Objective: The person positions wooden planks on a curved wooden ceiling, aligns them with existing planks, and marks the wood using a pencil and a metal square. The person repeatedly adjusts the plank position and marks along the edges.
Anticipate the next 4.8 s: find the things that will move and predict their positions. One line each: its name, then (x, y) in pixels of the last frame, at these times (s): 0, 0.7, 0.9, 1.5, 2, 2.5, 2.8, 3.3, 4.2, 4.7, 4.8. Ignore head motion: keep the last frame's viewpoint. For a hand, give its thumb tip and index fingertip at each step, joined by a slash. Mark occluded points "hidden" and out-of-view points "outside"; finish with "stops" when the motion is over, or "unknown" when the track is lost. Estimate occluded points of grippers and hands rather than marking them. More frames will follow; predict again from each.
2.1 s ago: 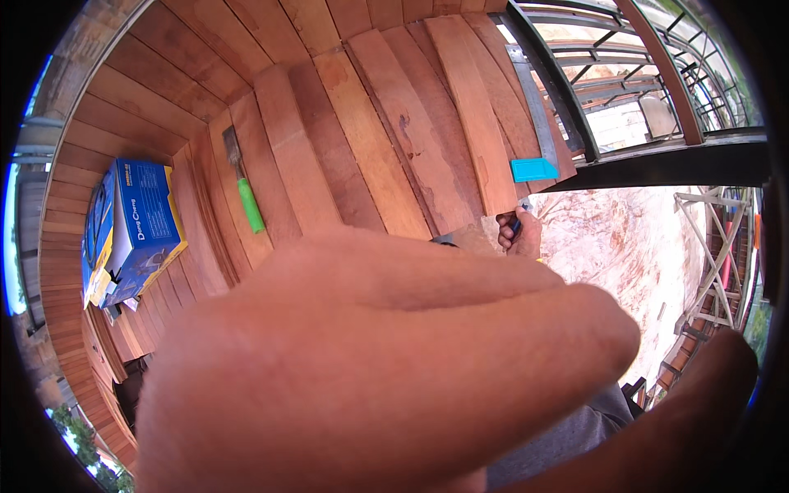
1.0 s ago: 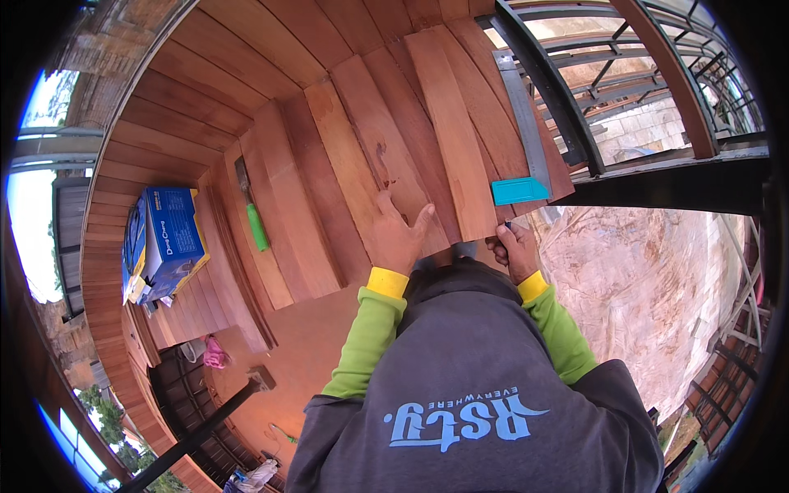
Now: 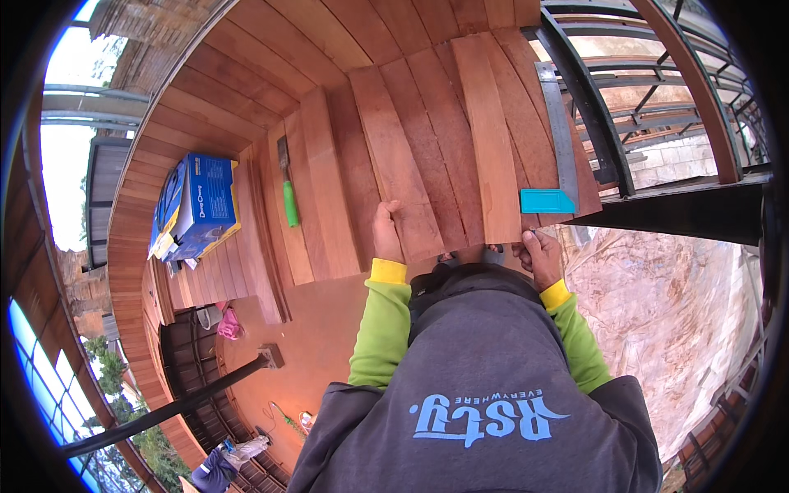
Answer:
reddish wooden plank with dark stains: (393, 158) (396, 160) (396, 161) (392, 158) (421, 150) stops
light tan wooden plank: (489, 136) (489, 136) (489, 136) (489, 136) (489, 136) (489, 136) (489, 136) (489, 136) (489, 136) (508, 128) (505, 128)
metal try square with turquoise handle: (563, 152) (563, 152) (563, 152) (563, 152) (563, 152) (563, 152) (563, 152) (563, 152) (572, 162) (603, 205) (597, 211)
blue carpenter's pencil: hidden hidden hidden hidden hidden (531, 234) (533, 234) (540, 232) (563, 216) (573, 262) (565, 272)
left hand: (394, 203)/(401, 198) (387, 203)/(397, 193) (394, 204)/(417, 193) (394, 199)/(427, 194) (421, 184)/(410, 180) (476, 250)/(445, 199) (477, 254)/(443, 199) (471, 250)/(436, 198) (493, 252)/(479, 205) (520, 229)/(523, 191) (510, 229)/(511, 194)
right hand: (526, 230)/(515, 244) (526, 230)/(514, 243) (526, 231)/(516, 245) (525, 231)/(516, 245) (524, 231)/(515, 244) (522, 231)/(514, 244) (522, 233)/(516, 245) (531, 228)/(525, 237) (559, 229)/(564, 197) (557, 269)/(574, 232) (546, 275)/(567, 240)

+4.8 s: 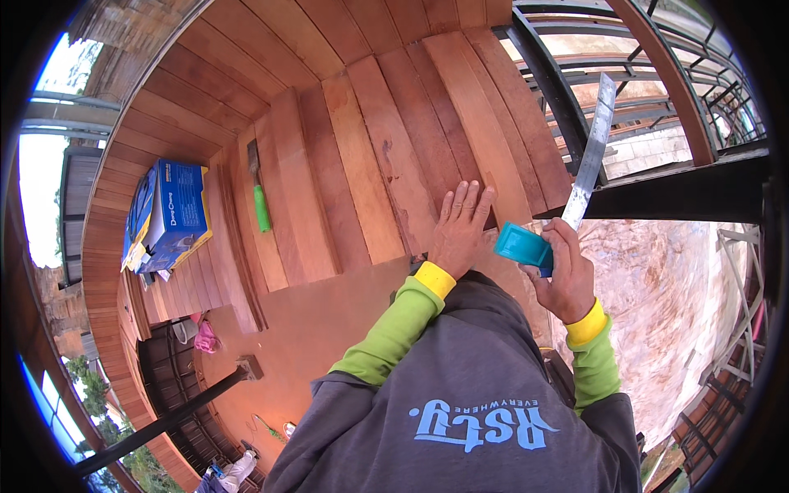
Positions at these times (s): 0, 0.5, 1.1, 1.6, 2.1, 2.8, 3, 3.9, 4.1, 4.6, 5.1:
light tan wooden plank: (482, 123) (504, 184) stops
metal try square with turquoise handle: (577, 201) (407, 255) (331, 252) (356, 269) (359, 269) (365, 273) stops
blue carpenter's pencil: (546, 263) (485, 284) (412, 305) (469, 261) (467, 255) (469, 256) (469, 255) (470, 267) stops
left hand: (487, 223)/(487, 189) (402, 206)/(415, 207) (387, 231)/(374, 229) (404, 253)/(391, 252) (411, 253)/(402, 249) (417, 254)/(410, 253) (417, 253)/(411, 254) (419, 259)/(412, 259) stops
right hand: (527, 267)/(547, 231) (388, 330)/(388, 312) (395, 295)/(405, 287) (457, 249)/(458, 251) (452, 245)/(454, 250) (456, 247)/(459, 249) (456, 246)/(458, 247) (457, 255)/(458, 247) stops

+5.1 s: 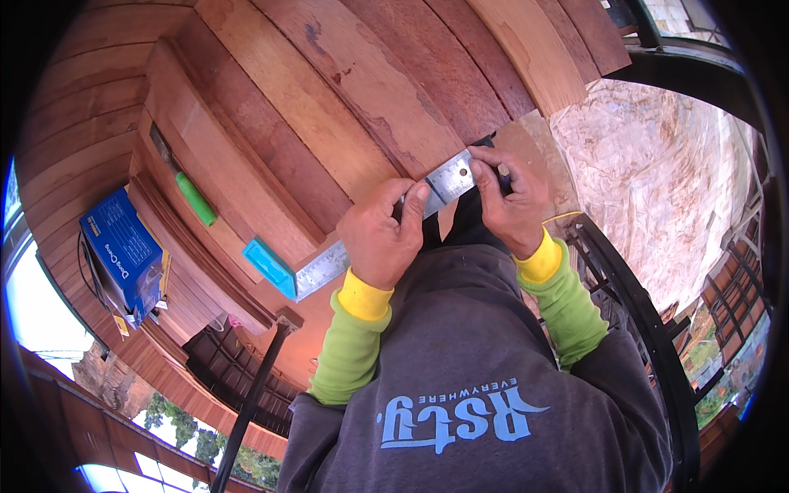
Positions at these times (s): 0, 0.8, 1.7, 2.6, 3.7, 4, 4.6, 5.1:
blue carpenter's pencil: (504, 180) (504, 177) (500, 182) (538, 169) (497, 98) (491, 105) stops
right hand: (477, 164)/(476, 154) (475, 165)/(475, 153) (477, 167)/(476, 155) (507, 146)/(502, 135) (462, 127)/(471, 122) (458, 137)/(473, 130) stops

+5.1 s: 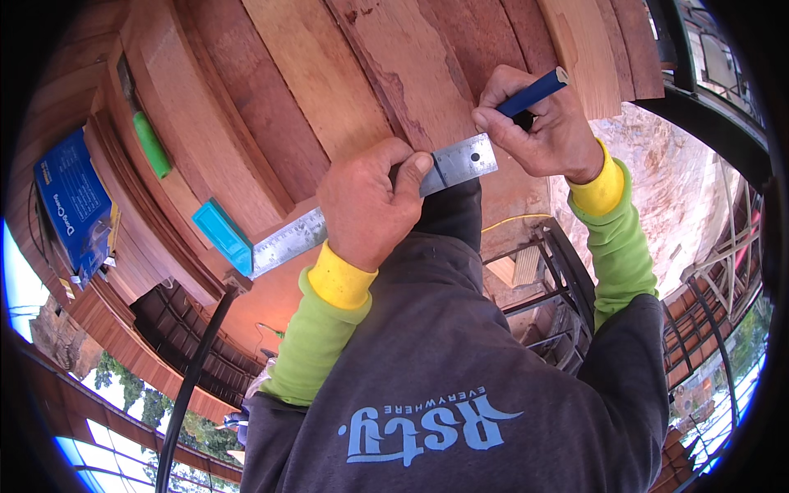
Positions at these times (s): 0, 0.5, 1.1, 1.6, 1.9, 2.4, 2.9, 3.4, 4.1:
reddish wooden plank with dark stains: (398, 46) (398, 46) (398, 46) (398, 46) (398, 46) (398, 46) (398, 46) (393, 29) (415, 32)
metal try square with turquoise handle: (333, 217) (332, 218) (333, 217) (333, 217) (332, 217) (334, 216) (292, 251) (301, 235) (320, 226)
blue carpenter's pencil: (526, 97) (540, 90) (528, 100) (527, 100) (551, 85) (563, 83) (541, 170) (494, 131) (479, 159)
left hand: (422, 160)/(411, 171) (423, 161)/(412, 171) (423, 161)/(412, 172) (422, 161)/(411, 171) (425, 156)/(413, 167) (420, 156)/(409, 162) (372, 183)/(358, 192) (374, 171)/(363, 178) (389, 168)/(383, 173)
right hand: (479, 120)/(497, 118) (483, 114)/(501, 118) (478, 121)/(495, 122) (479, 120)/(497, 121) (495, 104)/(509, 112) (542, 69)/(516, 93) (519, 153)/(502, 151) (476, 123)/(462, 145) (456, 154)/(451, 167)

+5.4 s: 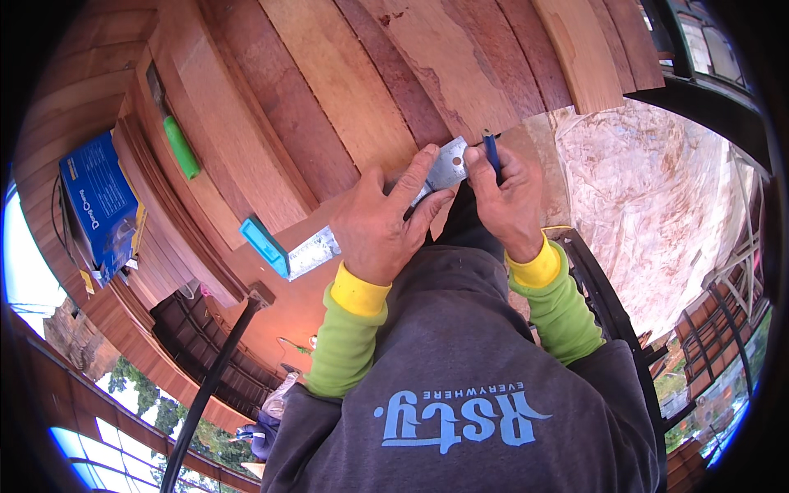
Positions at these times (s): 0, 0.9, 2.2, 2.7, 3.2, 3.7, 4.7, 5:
metal try square with turquoise handle: (349, 230) (343, 214) stops
blue carpenter's pencil: (492, 155) (494, 162) (495, 166) (574, 182) (551, 166) (529, 157) stops
right hand: (468, 150)/(465, 164) (470, 154)/(465, 169) (470, 158)/(474, 180) (575, 156)/(534, 141) (512, 158)/(508, 139) (490, 149)/(488, 139) stops

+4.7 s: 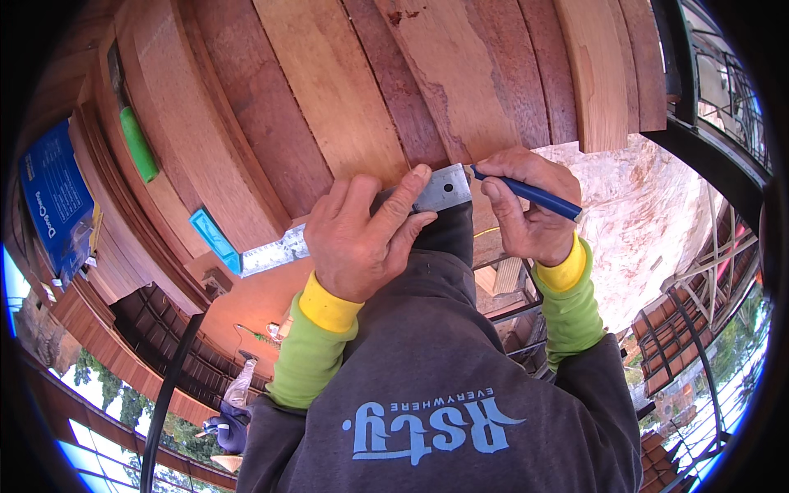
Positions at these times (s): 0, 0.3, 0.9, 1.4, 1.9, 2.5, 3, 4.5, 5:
metal try square with turquoise handle: (317, 235) (317, 235) (317, 235) (316, 235) (316, 235) (316, 236) hidden (311, 289) (329, 264)
blue carpenter's pencil: (528, 192) (527, 193) (527, 191) (529, 188) (529, 184) (528, 184) (524, 180) (526, 240) (527, 225)
right hand: (485, 179)/(485, 170) (484, 180)/(486, 169) (482, 179)/(484, 169) (484, 177)/(484, 168) (483, 175)/(481, 162) (481, 177)/(482, 165) (479, 171)/(479, 159) (507, 235)/(509, 201) (512, 219)/(498, 209)

